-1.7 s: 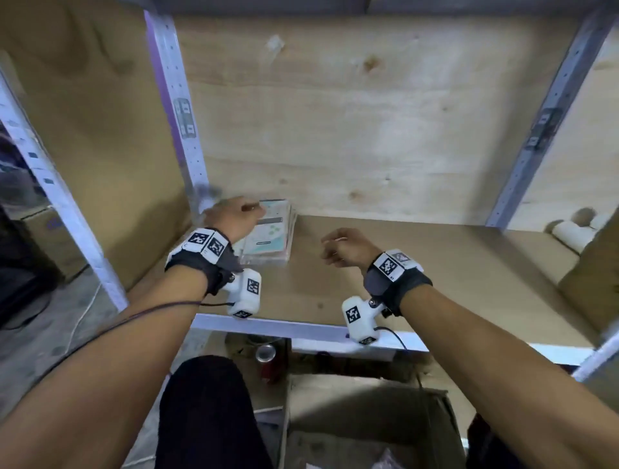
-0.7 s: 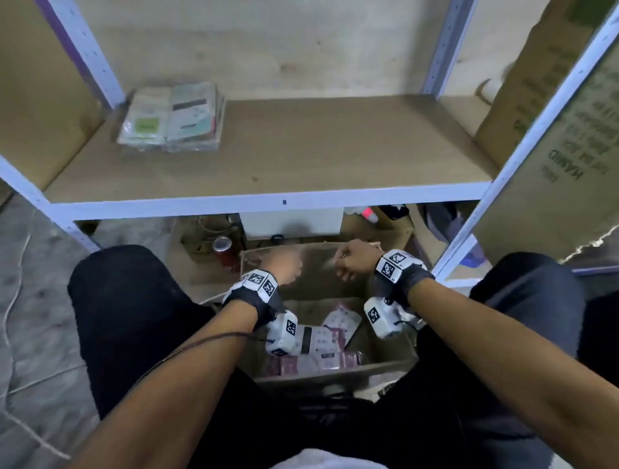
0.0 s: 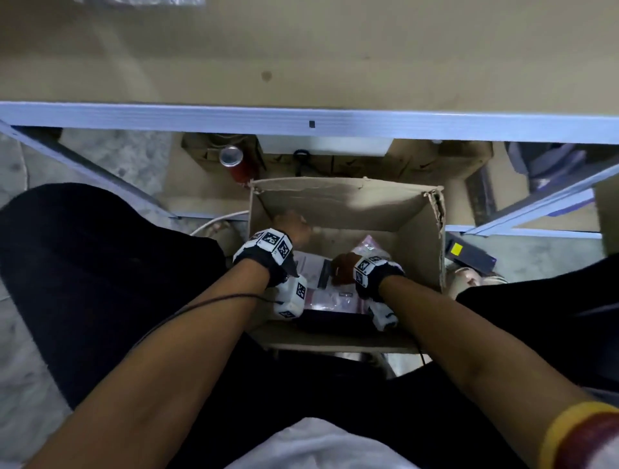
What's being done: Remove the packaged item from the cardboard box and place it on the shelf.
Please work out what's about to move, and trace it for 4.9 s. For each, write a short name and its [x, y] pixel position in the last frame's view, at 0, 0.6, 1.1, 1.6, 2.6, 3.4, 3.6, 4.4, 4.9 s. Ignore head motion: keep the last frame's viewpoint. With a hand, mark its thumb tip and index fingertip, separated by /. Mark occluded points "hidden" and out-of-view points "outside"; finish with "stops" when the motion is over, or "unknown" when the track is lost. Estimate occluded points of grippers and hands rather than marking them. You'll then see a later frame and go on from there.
pink-label pack of black stockings: [321, 273] [326, 285] [324, 281] [337, 260] [358, 240] [358, 234] [359, 233] [356, 249] [379, 280]
pink-label pack of beige stockings: [334, 300] [334, 300] [334, 300] [334, 300] [334, 308] [346, 279] [348, 282] [325, 271] [305, 275]
left hand: [304, 226]/[302, 230] [305, 226]/[301, 233] [302, 231]/[298, 236] [312, 235]/[308, 242] [315, 295]/[320, 270] [340, 267]/[332, 255] [342, 268]/[336, 256] [321, 255]/[303, 239] [303, 231]/[293, 218]
right hand: [338, 285]/[333, 269] [334, 271]/[330, 260] [340, 275]/[335, 260] [350, 260]/[352, 251] [378, 245]/[379, 242] [381, 236]/[382, 233] [382, 238]/[383, 235] [389, 241]/[386, 231] [410, 226]/[409, 215]

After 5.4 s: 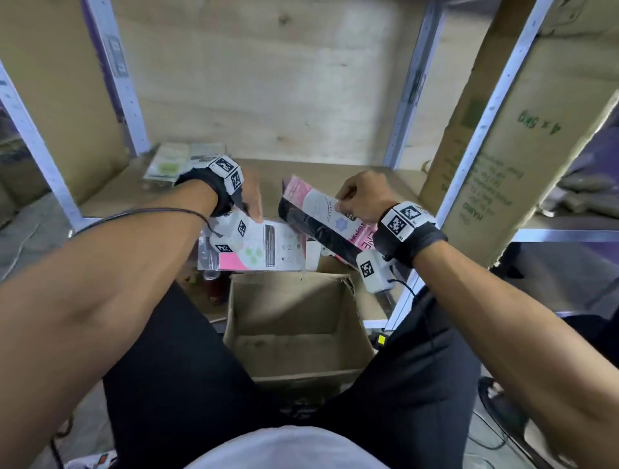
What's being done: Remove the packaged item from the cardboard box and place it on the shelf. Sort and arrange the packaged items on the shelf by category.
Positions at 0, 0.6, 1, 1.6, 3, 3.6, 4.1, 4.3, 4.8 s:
pink-label pack of black stockings: [327, 221] [323, 171] [283, 160] [214, 146] [249, 162] [303, 185] [315, 165] [340, 162] [315, 198]
pink-label pack of beige stockings: [259, 246] [256, 181] [239, 170] [175, 153] [209, 159] [206, 155] stops
left hand: [257, 223]/[253, 214] [236, 167]/[231, 170] [220, 161]/[218, 166] [159, 147]/[158, 154] [215, 147]/[205, 148] [280, 154]/[279, 161] [280, 158]/[279, 158] [301, 173]/[300, 168] [310, 148]/[308, 149]
right hand: [339, 207]/[339, 203] [333, 163]/[340, 166] [299, 161]/[302, 163] [229, 145]/[232, 150] [251, 159]/[257, 166] [316, 176]/[314, 180] [349, 167]/[341, 169] [355, 158]/[351, 157] [324, 175]/[320, 177]

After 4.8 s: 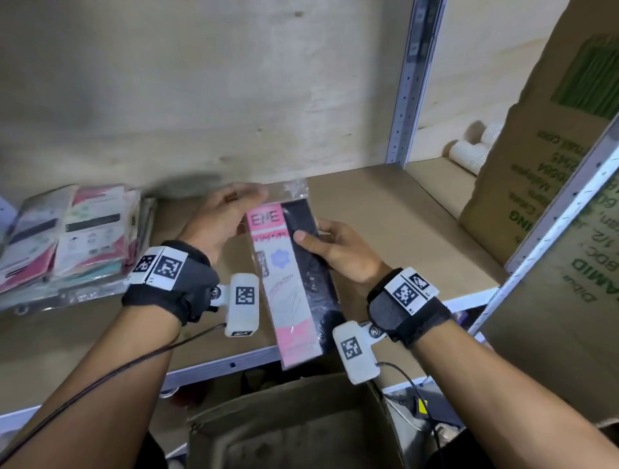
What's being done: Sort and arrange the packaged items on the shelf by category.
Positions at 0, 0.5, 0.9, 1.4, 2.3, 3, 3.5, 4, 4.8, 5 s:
pink-label pack of black stockings: [294, 278] [267, 269] [260, 267] [270, 265] [296, 229] [301, 234] [345, 208] [373, 203] stops
left hand: [266, 191]/[264, 189] [224, 189]/[226, 204] [198, 197]/[199, 221] [202, 205]/[207, 238] [284, 252]/[284, 245] [290, 254]/[286, 250] [343, 228]/[343, 223] [373, 220]/[370, 217] [125, 188]/[137, 207] [43, 213]/[59, 230]
right hand: [300, 237]/[296, 234] [269, 260]/[269, 259] [283, 259]/[278, 255] [294, 254]/[287, 249] [319, 254]/[318, 233] [320, 241]/[324, 234] [362, 215]/[368, 206] [395, 209]/[394, 203] [236, 231]/[237, 245] [156, 236]/[162, 246]

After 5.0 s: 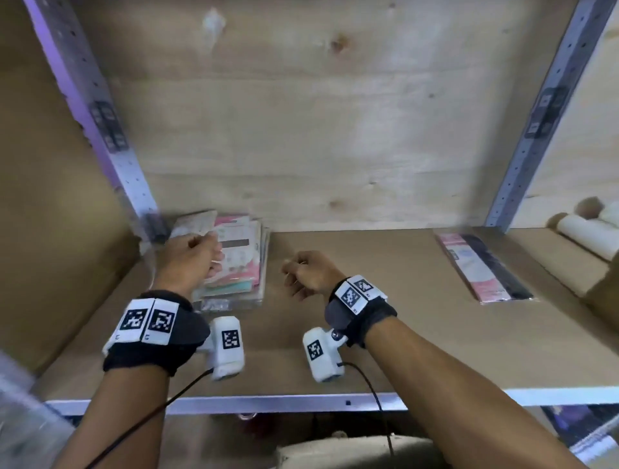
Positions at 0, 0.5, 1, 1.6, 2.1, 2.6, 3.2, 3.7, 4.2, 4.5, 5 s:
pink-label pack of beige stockings: [235, 250] [235, 255] [317, 255] [361, 272] [367, 305] [362, 313] [371, 315] [373, 280] [332, 260] [343, 264] [367, 258]
left hand: [213, 232]/[220, 247] [192, 246]/[198, 267] [305, 222]/[299, 234] [342, 260]/[344, 258] [314, 253]/[312, 255] [319, 250]/[311, 283] [318, 247]/[324, 269] [379, 274]/[374, 276] [332, 256]/[329, 253] [344, 262]/[343, 259] [380, 270]/[377, 273]
right hand: [284, 264]/[287, 274] [247, 267]/[260, 267] [343, 264]/[350, 262] [397, 269]/[400, 268] [397, 299]/[387, 290] [402, 312]/[385, 298] [411, 313]/[394, 302] [401, 283]/[393, 280] [403, 288]/[396, 279] [396, 289]/[397, 286] [404, 280]/[399, 281]

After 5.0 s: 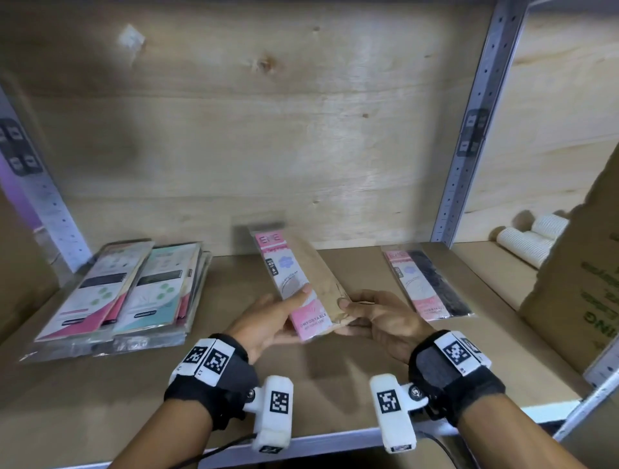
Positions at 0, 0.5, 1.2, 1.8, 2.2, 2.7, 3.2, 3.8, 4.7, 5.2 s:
pink-label pack of beige stockings: [301, 281] [333, 284] [354, 290] [366, 285] [361, 281] stops
teal-label pack of fishnet stockings: [160, 285] [160, 285] [160, 285] [160, 285] [160, 285] [160, 285] [152, 289] [230, 258] [326, 330] [348, 338]
left hand: [312, 294]/[313, 297] [335, 323]/[328, 318] [347, 329]/[337, 312] [366, 325]/[356, 307] [320, 288]/[310, 284] [157, 273]/[161, 271] [93, 285]/[101, 280] [219, 286]/[219, 266] [287, 259]/[281, 261] [299, 263]/[298, 294]
right hand: [338, 304]/[336, 304] [358, 317]/[365, 313] [376, 324]/[385, 308] [394, 310]/[399, 294] [374, 297]/[382, 284] [234, 299]/[238, 299] [154, 314]/[177, 295] [266, 231]/[256, 246] [349, 328]/[342, 318] [381, 337]/[367, 323]

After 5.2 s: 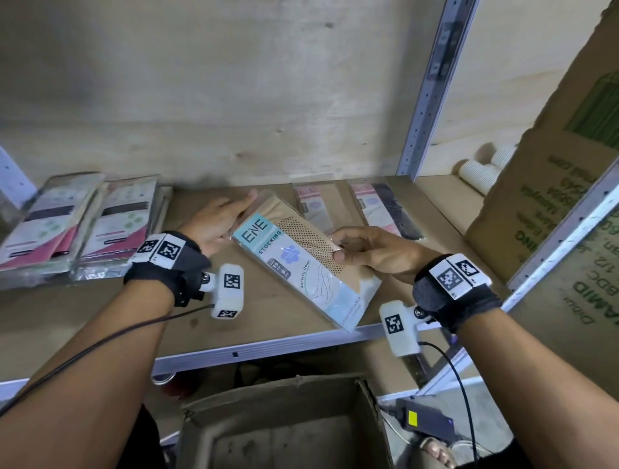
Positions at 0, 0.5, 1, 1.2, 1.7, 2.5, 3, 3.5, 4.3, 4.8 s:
teal-label pack of fishnet stockings: [306, 260] [312, 252] [297, 227] [285, 226] [260, 235] [260, 227] [259, 224] [240, 224] stops
pink-label pack of black stockings: [122, 216] [122, 216] [122, 216] [122, 216] [122, 216] [122, 216] [122, 216] [122, 216] [131, 224] [219, 177]
left hand: [257, 191]/[258, 222] [227, 187]/[252, 213] [288, 256]/[288, 257] [275, 253]/[269, 251] [256, 257]/[240, 257] [253, 246]/[243, 245] [251, 244]/[243, 241] [133, 219]/[132, 218] [62, 236]/[82, 225] [185, 190]/[186, 193]
right hand: [336, 258]/[324, 247] [339, 252]/[333, 242] [311, 231]/[319, 223] [300, 247]/[305, 224] [280, 258]/[291, 242] [278, 248]/[285, 231] [277, 249]/[281, 234] [233, 224]/[230, 227] [160, 241]/[172, 229] [291, 149]/[262, 175]

